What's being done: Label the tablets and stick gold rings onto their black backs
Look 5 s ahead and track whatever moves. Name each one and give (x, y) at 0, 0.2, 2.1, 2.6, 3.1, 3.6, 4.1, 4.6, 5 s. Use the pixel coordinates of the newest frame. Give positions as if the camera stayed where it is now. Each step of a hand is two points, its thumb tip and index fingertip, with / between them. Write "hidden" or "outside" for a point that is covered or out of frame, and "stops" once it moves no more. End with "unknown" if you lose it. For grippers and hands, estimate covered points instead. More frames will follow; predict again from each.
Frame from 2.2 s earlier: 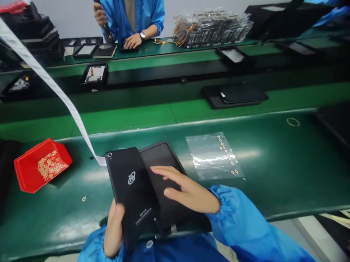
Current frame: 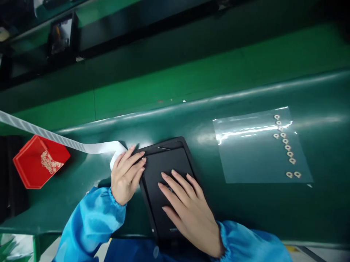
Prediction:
black tablet: (170, 189) (170, 189) (172, 197) stops
small gold ring: hidden hidden hidden (278, 106) (219, 150) (137, 212) (139, 180) (140, 158) (141, 162)
right hand: (162, 202)/(157, 185) (160, 205)/(156, 186) (285, 127)/(275, 128) (265, 118)/(273, 121) (193, 163)/(187, 165) (141, 211)/(139, 215) (121, 221)/(121, 226) (144, 155)/(145, 160) (144, 156)/(144, 162)

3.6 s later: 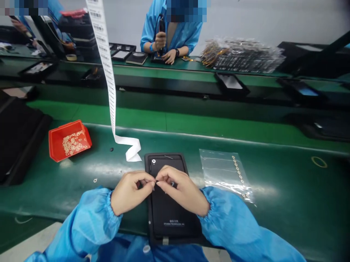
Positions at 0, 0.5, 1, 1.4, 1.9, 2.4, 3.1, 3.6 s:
black tablet: (171, 199) (171, 199) (171, 199) (171, 190) (170, 186) (171, 191) (179, 110) (187, 108)
black foam tray: (171, 199) (171, 199) (171, 199) (171, 199) (171, 199) (172, 191) (180, 113) (187, 110)
small gold ring: (155, 181) (155, 166) (155, 156) (154, 160) (154, 160) (162, 130) (170, 98) hidden
left hand: (151, 182)/(155, 187) (107, 160)/(108, 164) (110, 145)/(112, 143) (150, 167)/(154, 164) (146, 165)/(154, 160) (141, 168)/(158, 162) (151, 182)/(161, 178) (133, 162)/(139, 157)
right hand: (159, 180)/(157, 183) (148, 180)/(146, 185) (158, 154)/(159, 158) (157, 156)/(155, 160) (160, 157)/(153, 154) (169, 242)/(160, 214) (177, 129)/(172, 124) (142, 138)/(140, 134)

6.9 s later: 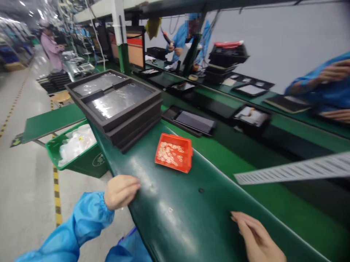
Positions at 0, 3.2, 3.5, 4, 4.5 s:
black tablet: (195, 122) outside outside outside outside
black foam tray: (189, 122) outside outside outside outside
left hand: (130, 185)/(135, 182) (210, 187)/(212, 186) (203, 187)/(199, 178) unknown
right hand: (240, 217)/(234, 216) outside outside unknown

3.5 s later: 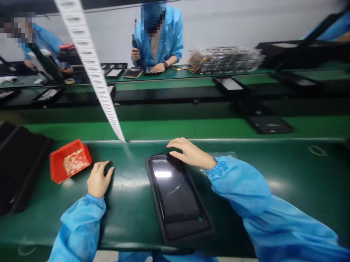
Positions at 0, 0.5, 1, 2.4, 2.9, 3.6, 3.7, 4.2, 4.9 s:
black tablet: (176, 195) (175, 194) (175, 194) (175, 194) (175, 194) (175, 194) (175, 194) (176, 191) (212, 185)
barcode label strip: (94, 73) (94, 73) (94, 73) (117, 103) (118, 106) (114, 99) stops
small barcode label: hidden hidden hidden hidden (159, 186) (184, 217) (184, 217) (185, 217) hidden
right hand: (171, 154)/(166, 151) (239, 167)/(233, 168) (240, 158)/(237, 161) (157, 178)/(154, 179) (168, 186)/(167, 190) (191, 214)/(189, 219) (189, 214)/(188, 219) (199, 195)/(194, 184) (217, 175)/(207, 168)

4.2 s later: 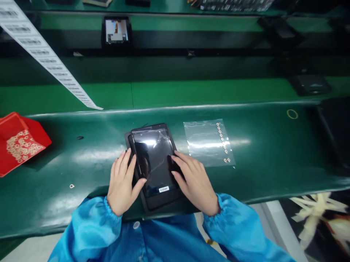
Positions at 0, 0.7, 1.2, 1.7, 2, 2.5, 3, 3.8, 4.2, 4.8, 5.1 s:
black tablet: (155, 164) (191, 154) (158, 172) (153, 170) stops
left hand: (139, 178)/(137, 159) (123, 152)/(133, 145) (101, 146)/(104, 144) (126, 143)/(127, 142) (129, 143)/(131, 141) (129, 152)/(134, 143) (123, 134)/(122, 134) (129, 143)/(136, 137) (128, 143)/(133, 141) (130, 139)/(128, 142) (131, 146)/(135, 143)
right hand: (179, 166)/(174, 156) (199, 146)/(188, 137) (170, 165)/(167, 149) (165, 171)/(167, 153) (150, 174)/(147, 162) (149, 176)/(147, 163) stops

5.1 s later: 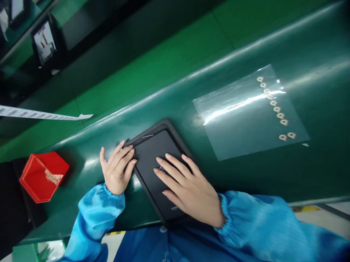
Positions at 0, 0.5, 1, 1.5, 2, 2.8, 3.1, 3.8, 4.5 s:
black tablet: (162, 173) (162, 173) (162, 173) (162, 173) (162, 173) (162, 173) (162, 173) (162, 173) (169, 177)
black foam tray: (162, 172) (162, 172) (162, 172) (162, 172) (162, 172) (162, 172) (162, 172) (162, 172) (170, 178)
small gold ring: hidden hidden (278, 115) (271, 124) (142, 201) (132, 164) (129, 156) (126, 149) (126, 149)
left hand: (132, 157)/(134, 153) (111, 153)/(109, 153) (72, 161)/(90, 169) (87, 169)/(89, 156) (131, 193)/(135, 194) (89, 193)/(94, 193) unknown
right hand: (160, 188)/(153, 170) (209, 157)/(195, 149) (280, 119)/(276, 119) (276, 140)/(282, 126) (148, 193)/(145, 199) (117, 188)/(119, 190) (133, 150)/(133, 155) (137, 149)/(132, 152) (173, 224)/(163, 205)

